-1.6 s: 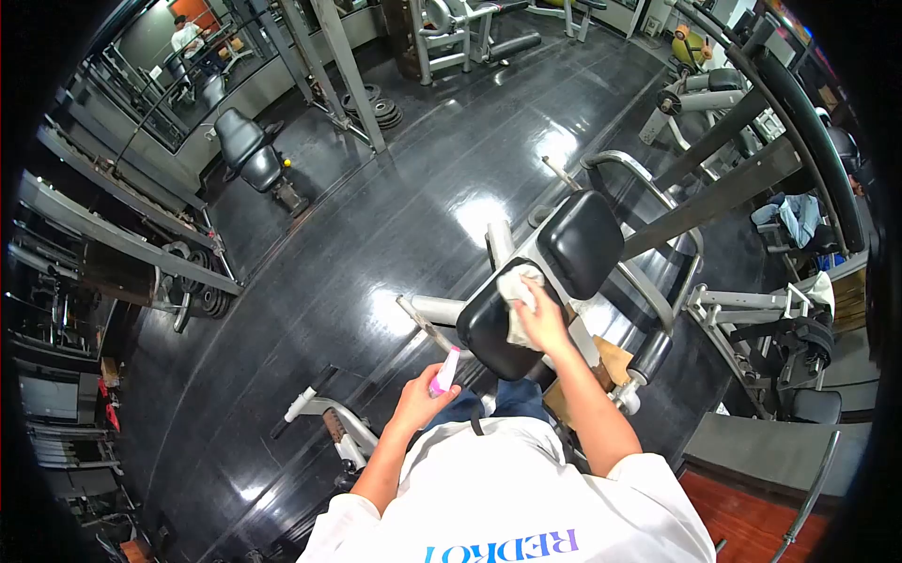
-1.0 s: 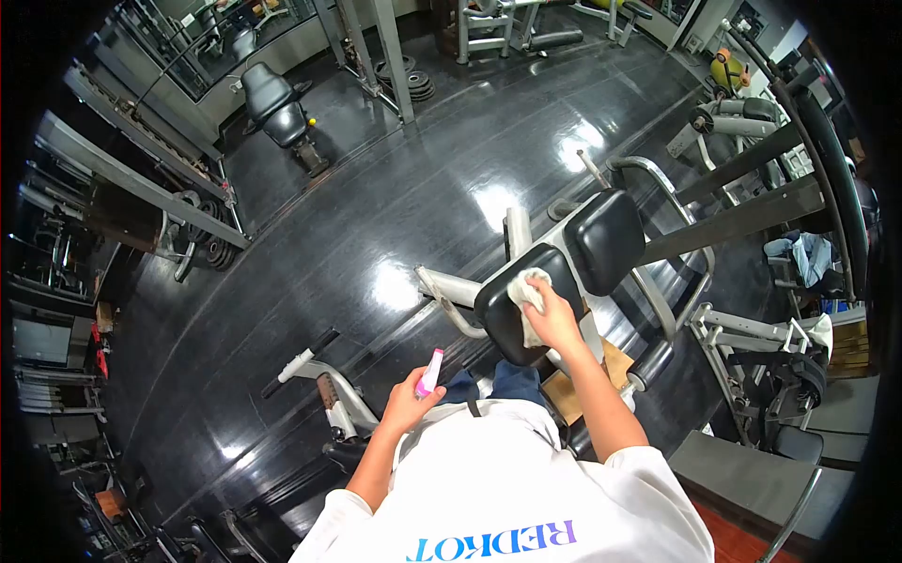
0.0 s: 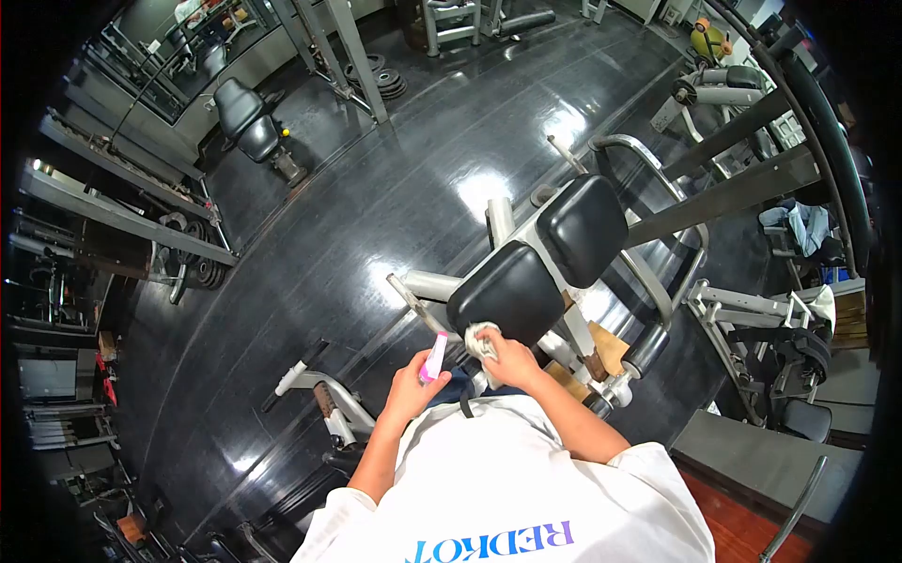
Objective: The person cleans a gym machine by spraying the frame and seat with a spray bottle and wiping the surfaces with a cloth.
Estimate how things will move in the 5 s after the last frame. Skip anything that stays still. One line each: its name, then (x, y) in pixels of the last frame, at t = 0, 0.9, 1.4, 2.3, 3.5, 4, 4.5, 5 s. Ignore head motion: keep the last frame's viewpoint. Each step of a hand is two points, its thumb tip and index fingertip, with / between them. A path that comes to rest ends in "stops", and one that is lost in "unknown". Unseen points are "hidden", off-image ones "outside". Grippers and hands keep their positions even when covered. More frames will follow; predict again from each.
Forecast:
pink and white spray bottle: (433, 360) (462, 353) (482, 353) (473, 349) (512, 324) (496, 356) (502, 338) (504, 341)
off-white cleaning cloth: (481, 342) (535, 310) (537, 281) (568, 308) (554, 219) (574, 293) (564, 292) (538, 250)
left hand: (449, 373)/(434, 352) (482, 361)/(462, 344) (504, 357)/(482, 347) (495, 354)/(473, 343) (533, 335)/(509, 319) (517, 362)/(493, 349) (526, 348)/(499, 333) (525, 353)/(502, 335)
right hand: (487, 351)/(484, 328) (536, 317)/(532, 295) (537, 279)/(542, 270) (572, 296)/(575, 293) (559, 229)/(556, 205) (575, 282)/(570, 276) (563, 300)/(566, 283) (541, 260)/(544, 242)

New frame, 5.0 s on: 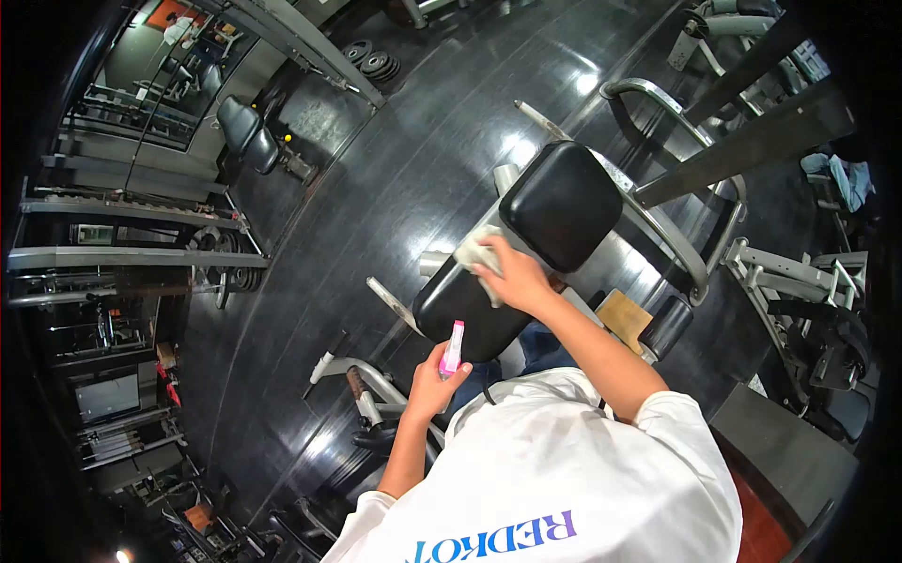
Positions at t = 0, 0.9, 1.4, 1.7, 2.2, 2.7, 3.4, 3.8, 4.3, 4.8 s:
pink and white spray bottle: (451, 350) (393, 370) (382, 399) (387, 389) (385, 391) (382, 381) (380, 390) (358, 413) (362, 396) (365, 409)
off-white cleaning cloth: (479, 253) (446, 296) (523, 357) (428, 311) (483, 361) (459, 353) (409, 328) (494, 370) (413, 339) (438, 371)
left hand: (470, 364)/(453, 343) (406, 386)/(396, 363) (393, 411)/(388, 391) (399, 404)/(390, 379) (397, 403)/(389, 382) (394, 393)/(385, 372) (387, 403)/(381, 380) (367, 421)/(361, 405) (368, 409)/(361, 388) (373, 419)/(368, 402)
right hand: (481, 265)/(488, 241) (448, 304)/(458, 283) (516, 362)/(533, 347) (426, 323)/(439, 301) (480, 363)/(490, 345) (467, 366)/(464, 345) (420, 346)/(403, 322) (491, 375)/(490, 354) (417, 350)/(411, 326) (437, 368)/(433, 347)

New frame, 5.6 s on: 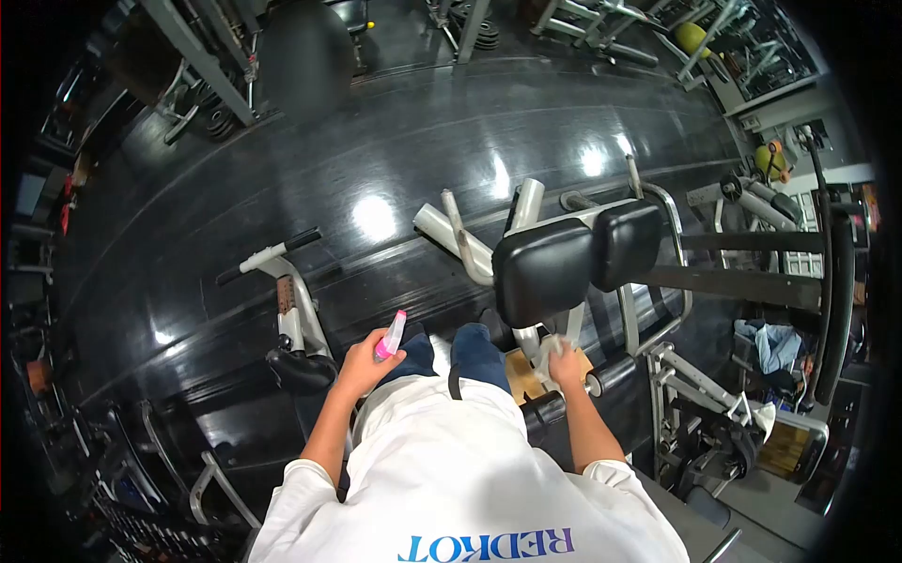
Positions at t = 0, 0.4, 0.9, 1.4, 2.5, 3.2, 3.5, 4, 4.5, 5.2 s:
pink and white spray bottle: (390, 338) (453, 306) (449, 340) (512, 317) (558, 330) (513, 347) (484, 352) (456, 339) (434, 325) (553, 294)
off-white cleaning cloth: (552, 352) (519, 258) (570, 314) (551, 313) (598, 303) (563, 341) (587, 299) (504, 341) (539, 349) (625, 297)
left hand: (406, 350)/(392, 327) (464, 327)/(451, 297) (462, 356)/(448, 330) (526, 337)/(511, 309) (573, 346)/(554, 323) (530, 359)/(514, 337) (500, 368)/(486, 343) (463, 358)/(462, 331) (445, 346)/(441, 319) (561, 315)/(551, 285)
right hand: (550, 346)/(562, 333) (516, 276)/(524, 251) (566, 319)/(575, 304) (545, 322)/(557, 309) (599, 313)/(599, 298) (567, 332)/(566, 321) (602, 292)/(595, 286) (515, 330)/(506, 324) (549, 345)/(545, 337) (630, 302)/(633, 289)

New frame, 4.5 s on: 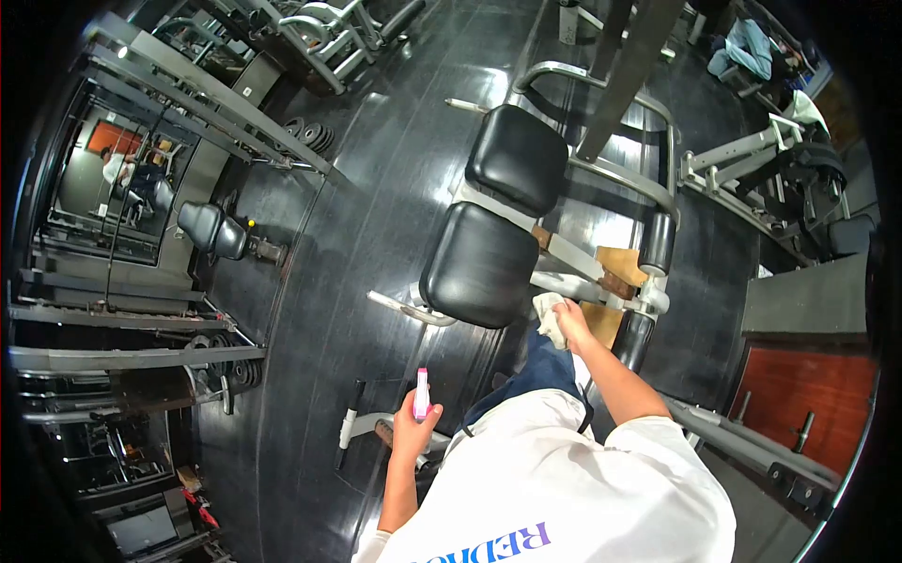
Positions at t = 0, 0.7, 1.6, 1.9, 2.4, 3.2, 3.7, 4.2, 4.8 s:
pink and white spray bottle: (421, 397) (458, 299) (517, 195) (531, 196) (528, 218) (499, 259) (505, 251) (520, 250) (468, 252)
off-white cleaning cloth: (550, 314) (556, 202) (585, 224) (580, 229) (585, 234) (524, 187) (574, 215) (527, 182) (500, 198)
left hand: (441, 404)/(427, 387) (478, 308)/(454, 292) (536, 200)/(508, 199) (549, 201)/(520, 197) (549, 222)/(523, 219) (522, 257)/(499, 255) (526, 251)/(504, 249) (539, 252)/(515, 247) (487, 252)/(466, 249)
right hand: (551, 304)/(548, 299) (563, 201)/(555, 188) (590, 221)/(581, 211) (587, 228)/(578, 219) (590, 233)/(580, 223) (533, 198)/(524, 180) (579, 224)/(572, 211) (537, 190)/(531, 178) (496, 199)/(499, 186)

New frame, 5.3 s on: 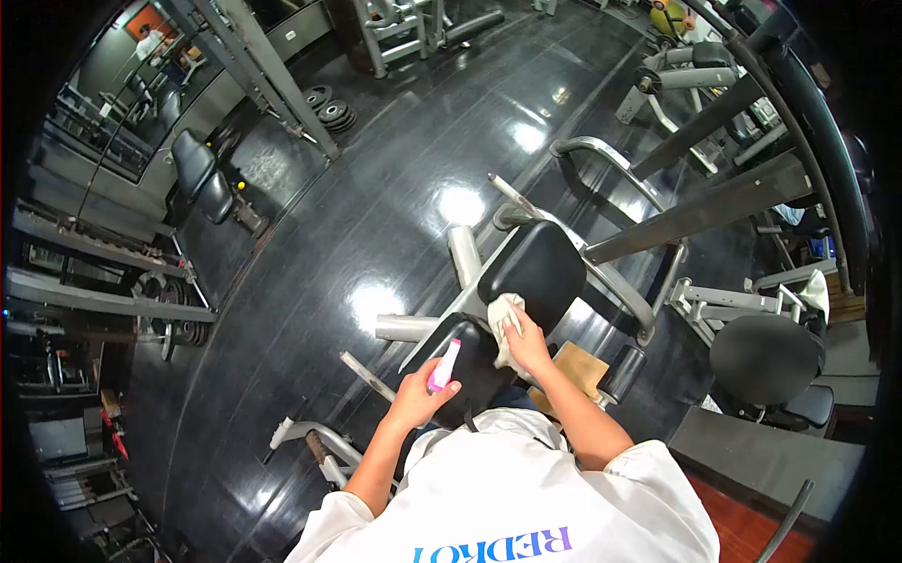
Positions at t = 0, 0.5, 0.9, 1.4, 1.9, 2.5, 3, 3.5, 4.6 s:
pink and white spray bottle: (444, 367) (431, 363) (394, 367) (425, 354) (449, 378) (489, 363) (497, 358) (491, 340) (499, 339)
off-white cleaning cloth: (505, 318) (526, 259) (502, 335) (497, 311) (529, 248) (520, 263) (521, 269) (529, 255) (562, 234)
left hand: (460, 384)/(445, 359) (446, 380)/(437, 357) (412, 377)/(410, 357) (446, 365)/(438, 344) (474, 383)/(455, 365) (510, 369)/(494, 350) (521, 361)/(502, 345) (515, 347)/(498, 327) (521, 347)/(505, 328)
right hand: (507, 316)/(510, 296) (521, 249)/(527, 241) (503, 330)/(506, 316) (492, 319)/(489, 303) (527, 254)/(521, 239) (522, 267)/(514, 250) (522, 274)/(515, 256) (531, 262)/(524, 243) (563, 233)/(559, 214)

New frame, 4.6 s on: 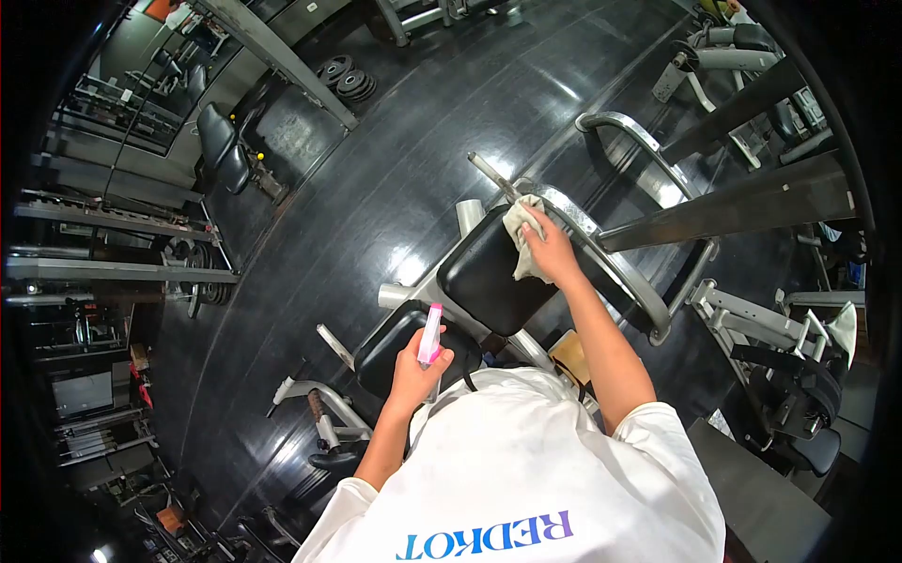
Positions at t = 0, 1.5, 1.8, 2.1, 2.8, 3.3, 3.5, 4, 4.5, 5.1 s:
pink and white spray bottle: (430, 338) (445, 352) (433, 369) (446, 370) (427, 387) (451, 366) (442, 373) (413, 367) (385, 356) (375, 349)
off-white cleaning cloth: (524, 227) (556, 226) (561, 270) (570, 286) (558, 335) (508, 234) (506, 245) (539, 280) (531, 335) (482, 283)
left hand: (450, 349)/(441, 326) (465, 370)/(453, 341) (455, 384)/(444, 357) (464, 384)/(453, 358) (448, 396)/(435, 374) (473, 384)/(463, 354) (462, 389)/(453, 361) (430, 384)/(423, 358) (398, 376)/(396, 349) (383, 373)/(382, 344)
right hand: (525, 226)/(525, 203) (556, 224)/(559, 201) (559, 274)/(563, 253) (567, 289)/(572, 270) (551, 324)/(558, 308) (506, 239)/(513, 212) (511, 252)/(510, 229) (541, 285)/(540, 263) (525, 337)/(536, 323) (477, 294)/(490, 276)

